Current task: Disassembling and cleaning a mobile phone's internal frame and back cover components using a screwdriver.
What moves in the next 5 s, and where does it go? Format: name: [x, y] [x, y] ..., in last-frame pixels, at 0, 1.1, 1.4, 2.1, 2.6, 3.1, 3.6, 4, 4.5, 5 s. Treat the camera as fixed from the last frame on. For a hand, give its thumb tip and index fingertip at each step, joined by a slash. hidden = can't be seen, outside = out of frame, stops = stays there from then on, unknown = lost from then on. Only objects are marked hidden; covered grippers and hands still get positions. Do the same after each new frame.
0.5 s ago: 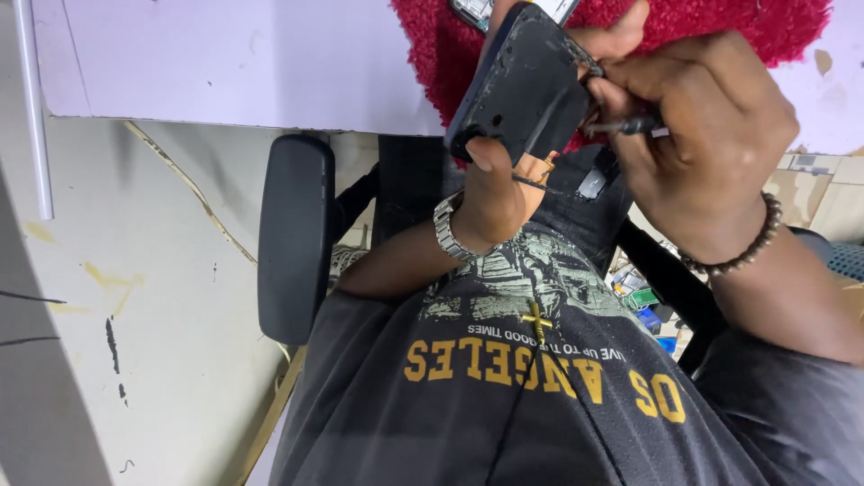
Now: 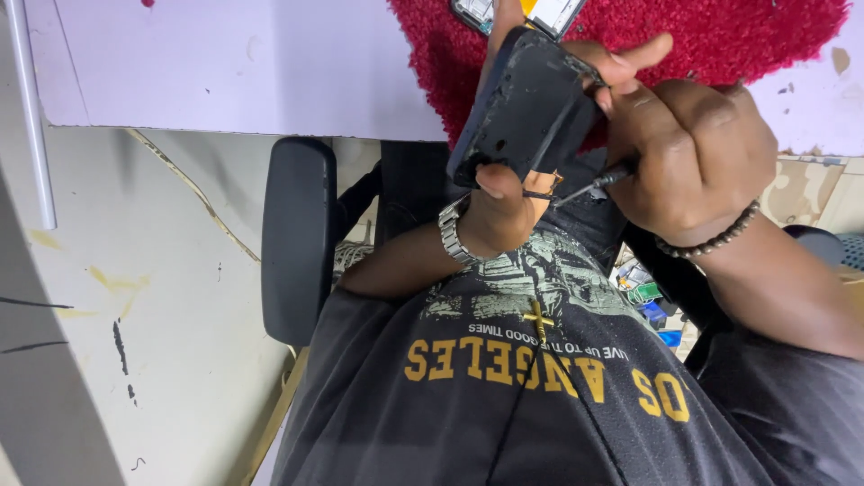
black plastic phone frame: [551, 131] [546, 108] [572, 116] [576, 121] [576, 125] [574, 120] [560, 129] [621, 88] [626, 76] [624, 84]
small black-handled screwdriver: [603, 180] [690, 137] hidden hidden hidden hidden hidden hidden hidden hidden
left hand: [487, 168]/[549, 91] [467, 131]/[517, 108] [470, 155]/outside [461, 156]/outside [476, 160]/outside [471, 154]/outside [446, 152]/outside [483, 88]/outside [508, 47]/[690, 4] [515, 50]/[695, 23]
right hand: [610, 93]/[625, 82] [646, 125]/[689, 43] [720, 116]/[713, 28] [822, 24]/[785, 16] outside/[777, 48] [770, 32]/[745, 52] [767, 31]/[759, 40] [761, 50]/[783, 54] outside/[761, 41] outside/[752, 35]

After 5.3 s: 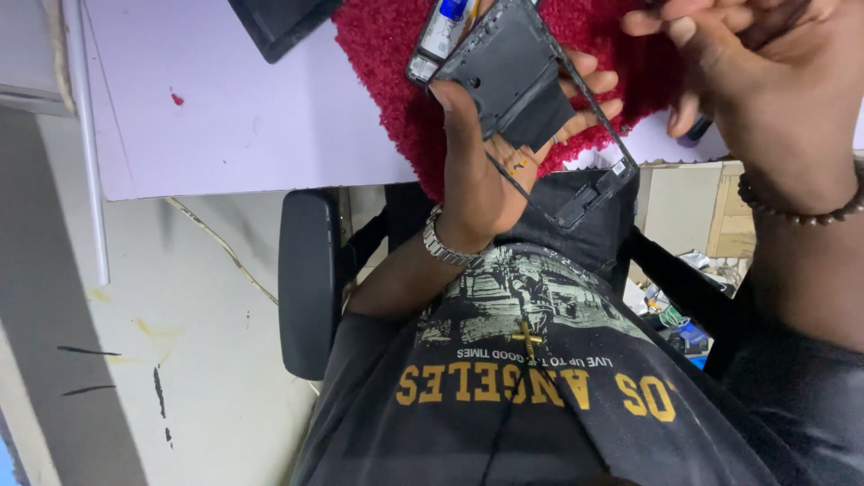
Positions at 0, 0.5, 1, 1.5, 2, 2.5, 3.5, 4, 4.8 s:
black plastic phone frame: [535, 111] [536, 109] [536, 109] [530, 115] [523, 114] [517, 112] [539, 116] [520, 122] [523, 117]
small black-handled screwdriver: hidden hidden hidden [664, 124] [611, 90] [594, 96] [584, 74] [605, 101] [652, 125]
left hand: [445, 101]/[576, 60] [445, 101]/[570, 55] [451, 98]/[582, 57] [446, 99]/[584, 61] [448, 99]/[570, 62] [444, 98]/[579, 48] [500, 104]/[525, 46] [448, 84]/[575, 66] [469, 101]/[581, 59]
right hand: [677, 14]/[668, 26] outside/[720, 8] [739, 70]/[740, 8] [661, 133]/[662, 88] [637, 138]/[621, 104] [678, 144]/[609, 108] [628, 119]/[596, 87] [639, 142]/[622, 103] [643, 122]/[647, 103]

